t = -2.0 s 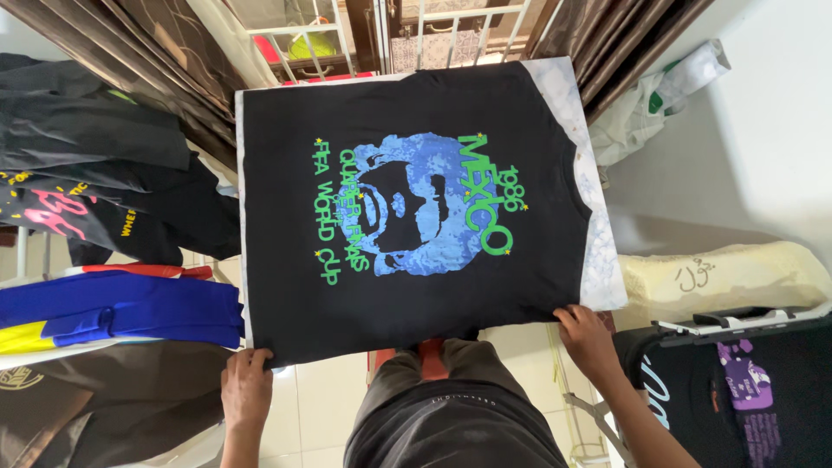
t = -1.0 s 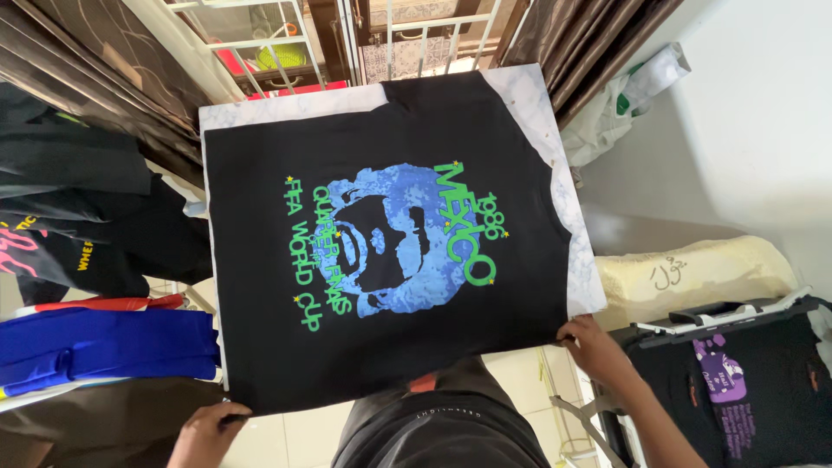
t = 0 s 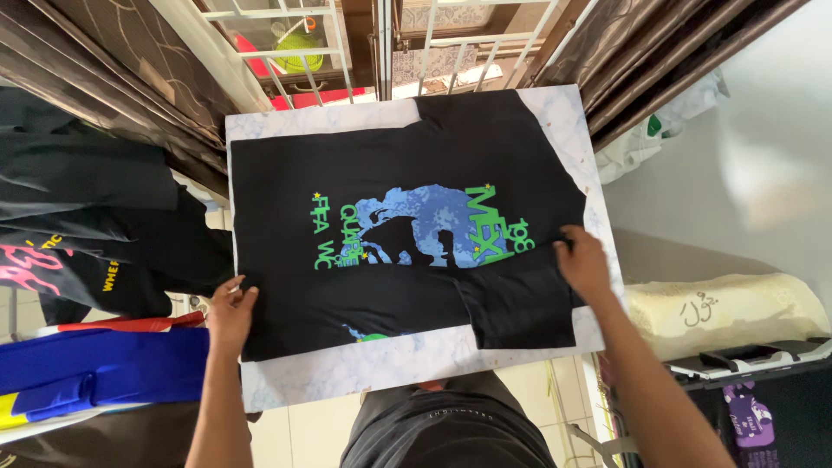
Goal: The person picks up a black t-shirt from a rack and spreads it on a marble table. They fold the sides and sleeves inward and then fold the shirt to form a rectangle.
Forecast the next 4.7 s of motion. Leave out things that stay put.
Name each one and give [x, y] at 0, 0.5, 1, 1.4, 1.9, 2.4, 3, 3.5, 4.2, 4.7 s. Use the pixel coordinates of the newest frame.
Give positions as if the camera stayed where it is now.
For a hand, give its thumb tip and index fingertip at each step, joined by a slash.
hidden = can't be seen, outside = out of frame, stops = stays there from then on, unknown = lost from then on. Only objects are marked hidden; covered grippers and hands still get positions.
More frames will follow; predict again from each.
black t-shirt with blue and green print: [410, 231] [408, 223] [400, 221] [413, 221] [409, 221] [412, 221] [418, 222] [421, 232] [427, 231] [434, 224]
left hand: [254, 290]/[242, 280] [247, 281]/[240, 280] [294, 276]/[281, 260] [389, 297]/[375, 263] [299, 307]/[285, 284] [327, 326]/[281, 279] [387, 299]/[363, 268] [468, 325]/[465, 290] [469, 305]/[455, 303] [476, 272]/[475, 279]
right hand: [555, 243]/[560, 232] [456, 263]/[459, 256] [427, 274]/[433, 252] [408, 317]/[422, 267] [410, 315]/[424, 265] [408, 315]/[425, 264] [454, 300]/[460, 278] [571, 321]/[583, 290] [559, 323]/[564, 323] [583, 276]/[576, 283]

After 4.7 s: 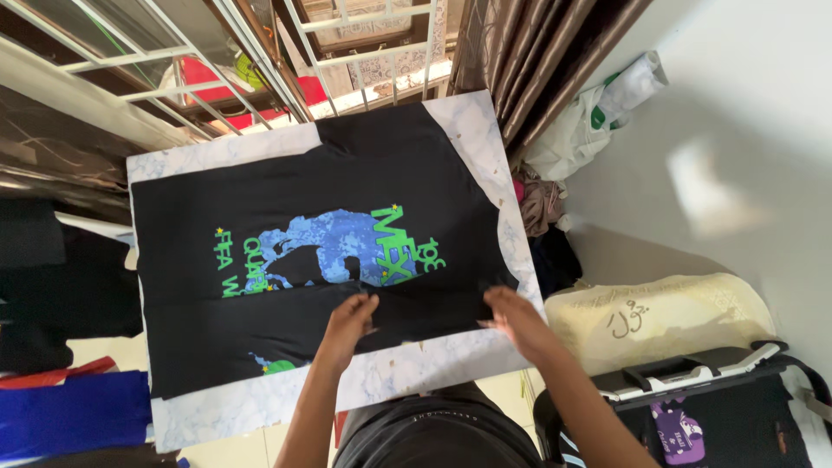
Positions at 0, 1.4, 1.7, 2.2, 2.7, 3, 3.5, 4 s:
left hand: [374, 299]/[377, 305] [384, 317]/[379, 312] [385, 320]/[377, 312] [367, 306]/[354, 299] [430, 318]/[434, 282] stops
right hand: [486, 295]/[484, 301] [482, 302]/[483, 301] [484, 308]/[486, 306] [487, 289]/[492, 292] [474, 239]/[482, 272] [471, 253]/[479, 272] [468, 243]/[472, 255] [457, 243]/[471, 243]

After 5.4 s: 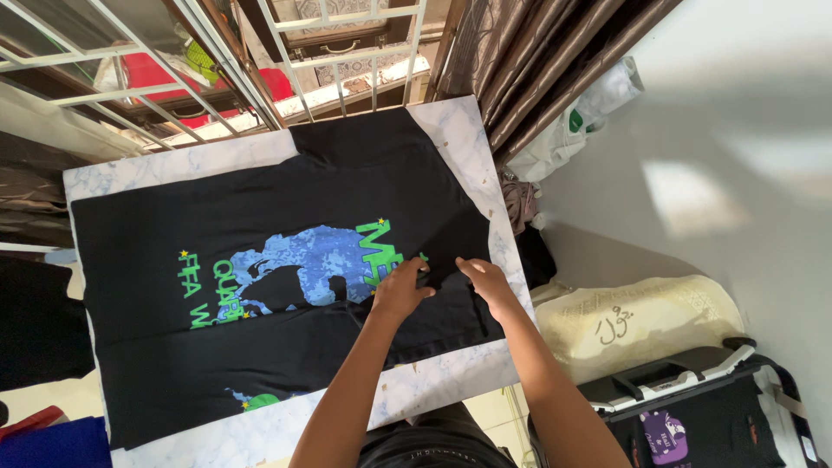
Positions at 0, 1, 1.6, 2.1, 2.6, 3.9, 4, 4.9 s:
left hand: [433, 293]/[424, 268] [422, 278]/[415, 269] [390, 331]/[365, 299] [403, 345]/[362, 297] [404, 349]/[362, 297] [254, 395]/[204, 385] [255, 394]/[205, 385] [248, 331]/[240, 325]
right hand: [459, 261]/[459, 270] [456, 254]/[454, 272] [405, 315]/[405, 283] [428, 297]/[444, 258] [489, 319]/[503, 284] [431, 353]/[433, 317] [431, 353]/[433, 317] [299, 326]/[301, 312]

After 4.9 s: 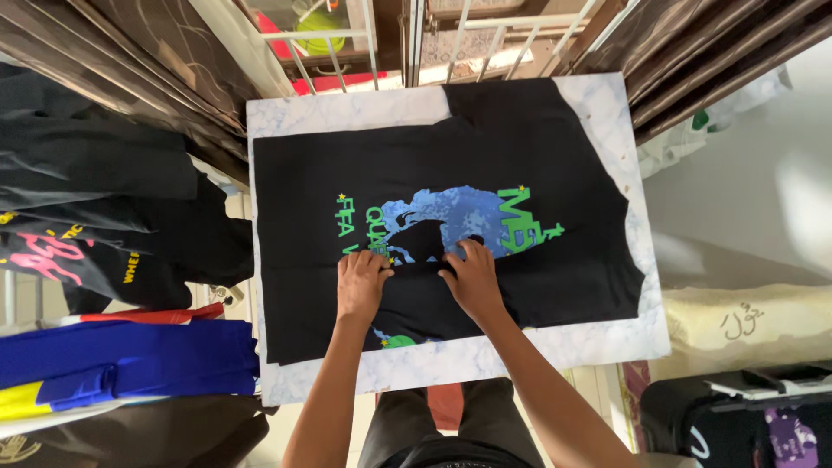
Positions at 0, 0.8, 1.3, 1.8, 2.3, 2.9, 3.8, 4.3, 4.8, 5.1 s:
left hand: [393, 271]/[385, 265] [364, 308]/[340, 275] [420, 303]/[408, 272] [319, 287]/[286, 267] [522, 315]/[507, 268] [455, 301]/[432, 271] [354, 242]/[344, 212] [300, 164]/[312, 139] [305, 158]/[304, 149] [296, 154]/[297, 148]
right hand: [442, 273]/[447, 260] [415, 311]/[415, 279] [419, 311]/[418, 278] [415, 312]/[416, 277] [522, 288]/[531, 257] [580, 288]/[601, 251] [552, 222]/[563, 197] [511, 102]/[510, 79] [519, 94]/[521, 91] [539, 86]/[543, 80]

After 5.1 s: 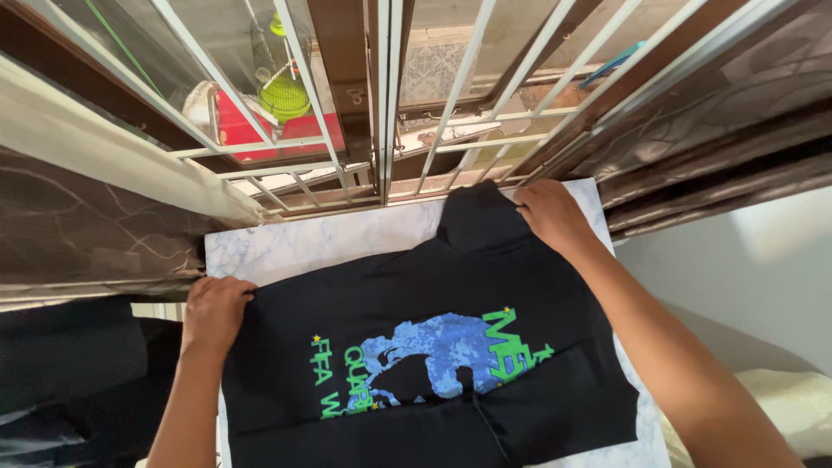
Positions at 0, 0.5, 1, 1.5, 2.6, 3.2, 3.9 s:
black t-shirt with blue and green print: [422, 354] [421, 410] [431, 427] [434, 418] [436, 407] [434, 410] [428, 415]
left hand: [250, 296]/[251, 289] [229, 385]/[233, 371] [249, 445]/[253, 428] [259, 451]/[263, 431] [348, 385]/[327, 350] [388, 398]/[366, 359] [474, 377]/[491, 339]
right hand: [518, 211]/[522, 205] [586, 353]/[588, 346] [584, 415]/[583, 409] [484, 413]/[479, 388] [424, 392]/[436, 343] [424, 395]/[435, 344] [542, 362]/[542, 355]

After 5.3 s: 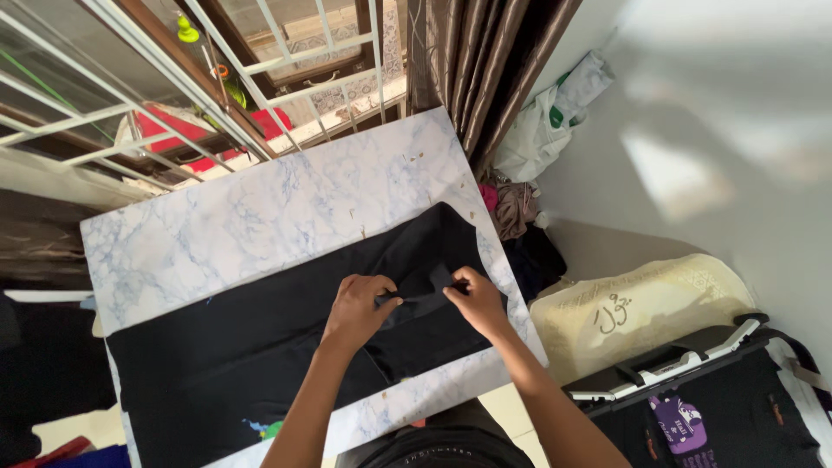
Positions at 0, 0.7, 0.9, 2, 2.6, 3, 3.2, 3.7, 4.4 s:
black t-shirt with blue and green print: [315, 346] [305, 338] [305, 335] [298, 330] [310, 319] [317, 312] [314, 308] [308, 311] [314, 336]
left hand: [399, 302]/[392, 291] [354, 292]/[358, 283] [356, 275]/[364, 250] [395, 256]/[398, 225] [414, 225]/[435, 203] [423, 218]/[436, 201] [429, 222]/[438, 196] [431, 224]/[433, 191] [364, 370]/[350, 372]
right hand: [446, 290]/[452, 281] [462, 290]/[464, 285] [437, 234]/[451, 226] [435, 200]/[444, 205] [428, 240]/[445, 232] [427, 256]/[442, 271] [427, 266]/[444, 275] [426, 300]/[445, 295] [453, 360]/[465, 360]

